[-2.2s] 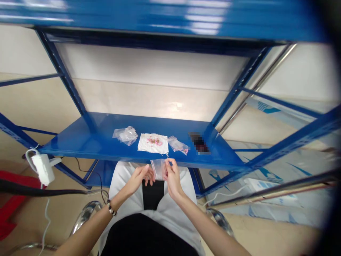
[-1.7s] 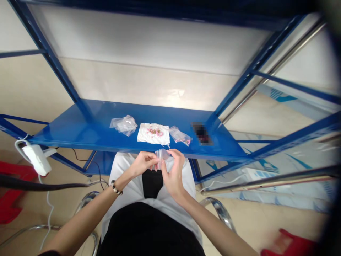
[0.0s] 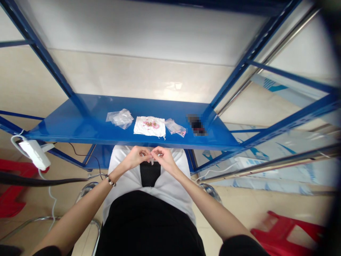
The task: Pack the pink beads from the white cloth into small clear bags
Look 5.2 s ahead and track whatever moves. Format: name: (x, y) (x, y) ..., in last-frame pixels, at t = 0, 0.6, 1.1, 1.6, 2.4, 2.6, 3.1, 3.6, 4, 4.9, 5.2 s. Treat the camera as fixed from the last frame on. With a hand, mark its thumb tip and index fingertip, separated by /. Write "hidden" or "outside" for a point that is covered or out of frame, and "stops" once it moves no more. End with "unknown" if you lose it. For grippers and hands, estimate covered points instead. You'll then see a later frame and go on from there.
small clear zip bag: (152, 158) (152, 157) (151, 156) (152, 156) (152, 156) (152, 155) (152, 154) (153, 155) (151, 153) (153, 144) (152, 145)
left hand: (153, 157)/(152, 158) (153, 155)/(152, 157) (150, 155)/(151, 156) (151, 155)/(153, 158) (150, 158)/(149, 161) (148, 156)/(147, 159) (149, 156)/(147, 159) (148, 156)/(147, 160) (146, 151)/(146, 152) (145, 145)/(148, 146) (144, 144)/(148, 146)
right hand: (151, 153)/(151, 154) (152, 152)/(152, 154) (153, 157)/(153, 157) (154, 157)/(153, 157) (155, 158)/(156, 160) (155, 157)/(157, 159) (156, 156)/(157, 157) (156, 157)/(157, 158) (156, 152)/(155, 154) (163, 144)/(163, 136) (162, 145)/(165, 137)

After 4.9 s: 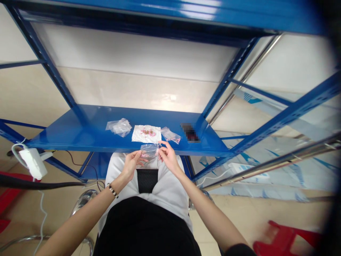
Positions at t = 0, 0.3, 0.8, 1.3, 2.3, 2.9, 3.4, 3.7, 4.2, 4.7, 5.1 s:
small clear zip bag: (149, 151) (149, 151) (149, 151) (149, 153) (144, 137) (140, 126) (143, 126) (144, 125) (147, 124) stops
left hand: (142, 151)/(145, 153) (141, 150)/(145, 152) (142, 149)/(145, 150) (142, 150)/(143, 152) (129, 135)/(129, 137) (133, 123)/(132, 125) (137, 123)/(137, 124) (141, 120)/(140, 122) (146, 119)/(146, 122) (150, 119)/(150, 115) (152, 122)/(150, 115)
right hand: (159, 150)/(159, 143) (158, 151)/(161, 144) (156, 153)/(152, 153) (152, 157)/(151, 150) (161, 142)/(158, 139) (158, 121)/(156, 118) (156, 122)/(153, 119) stops

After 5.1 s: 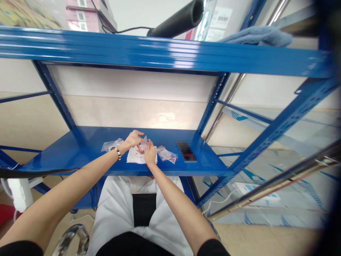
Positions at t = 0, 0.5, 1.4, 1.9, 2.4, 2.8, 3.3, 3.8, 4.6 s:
small clear zip bag: (143, 143) (131, 144) (109, 145) (113, 143) hidden hidden hidden hidden hidden
small clear zip bag: (168, 155) (168, 155) (168, 155) (168, 155) (168, 155) (168, 155) (165, 154) (164, 155) (140, 187)
right hand: (150, 142)/(149, 139) (150, 142)/(150, 138) (150, 142)/(149, 138) (150, 142)/(149, 138) (152, 143)/(151, 138) (154, 148)/(151, 146) (167, 157)/(167, 157) (168, 157)/(166, 156) (146, 182)/(145, 185)

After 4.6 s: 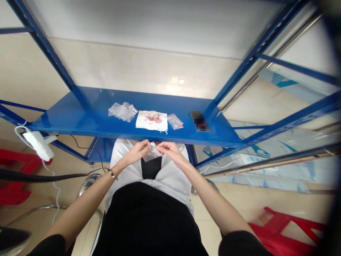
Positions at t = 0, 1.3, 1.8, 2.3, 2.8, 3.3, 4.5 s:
small clear zip bag: (152, 151) (156, 155) stops
left hand: (151, 147)/(150, 150) (156, 152)/(155, 157) (156, 153)/(155, 158) (156, 155)/(155, 161) (157, 157)/(156, 160) (157, 156)/(156, 162) (157, 155)/(155, 159)
right hand: (158, 147)/(157, 149) (156, 154)/(154, 156) (156, 154)/(154, 156) (156, 155)/(155, 157) stops

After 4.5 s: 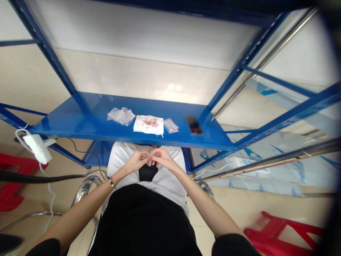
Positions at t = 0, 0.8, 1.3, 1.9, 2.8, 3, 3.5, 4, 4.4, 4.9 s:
small clear zip bag: (151, 157) (149, 155) (151, 157) (153, 151) (150, 141) (146, 133) (145, 121) (145, 120) (146, 116) (131, 103)
left hand: (153, 157)/(152, 160) (146, 156)/(146, 159) (147, 159)/(146, 162) (145, 150)/(147, 157) (141, 143)/(143, 150) (138, 136)/(140, 142) (138, 118)/(138, 123) (141, 117)/(140, 121) (143, 112)/(140, 116) (127, 106)/(127, 112)
right hand: (151, 157)/(152, 159) (153, 157)/(154, 158) (152, 160)/(150, 154) (155, 153)/(153, 149) (162, 142)/(161, 134) (166, 132)/(164, 127) (160, 114)/(160, 108) (156, 115)/(152, 111) (156, 115)/(153, 112) (161, 107)/(157, 103)

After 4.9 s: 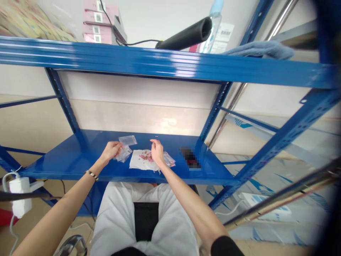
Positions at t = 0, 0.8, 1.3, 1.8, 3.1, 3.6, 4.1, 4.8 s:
small clear zip bag: (127, 140) (119, 149) (119, 149) (119, 148) hidden hidden hidden hidden
left hand: (124, 143)/(123, 148) (117, 150)/(115, 158) (115, 149)/(115, 159) (115, 149)/(115, 158) (131, 165)/(133, 166) (135, 169)/(136, 164) stops
right hand: (155, 142)/(152, 138) (161, 136)/(157, 132) (161, 135)/(157, 131) (156, 132)/(157, 130) (159, 150)/(158, 151) (159, 150)/(159, 151) (153, 150)/(154, 151) (159, 158)/(159, 158)

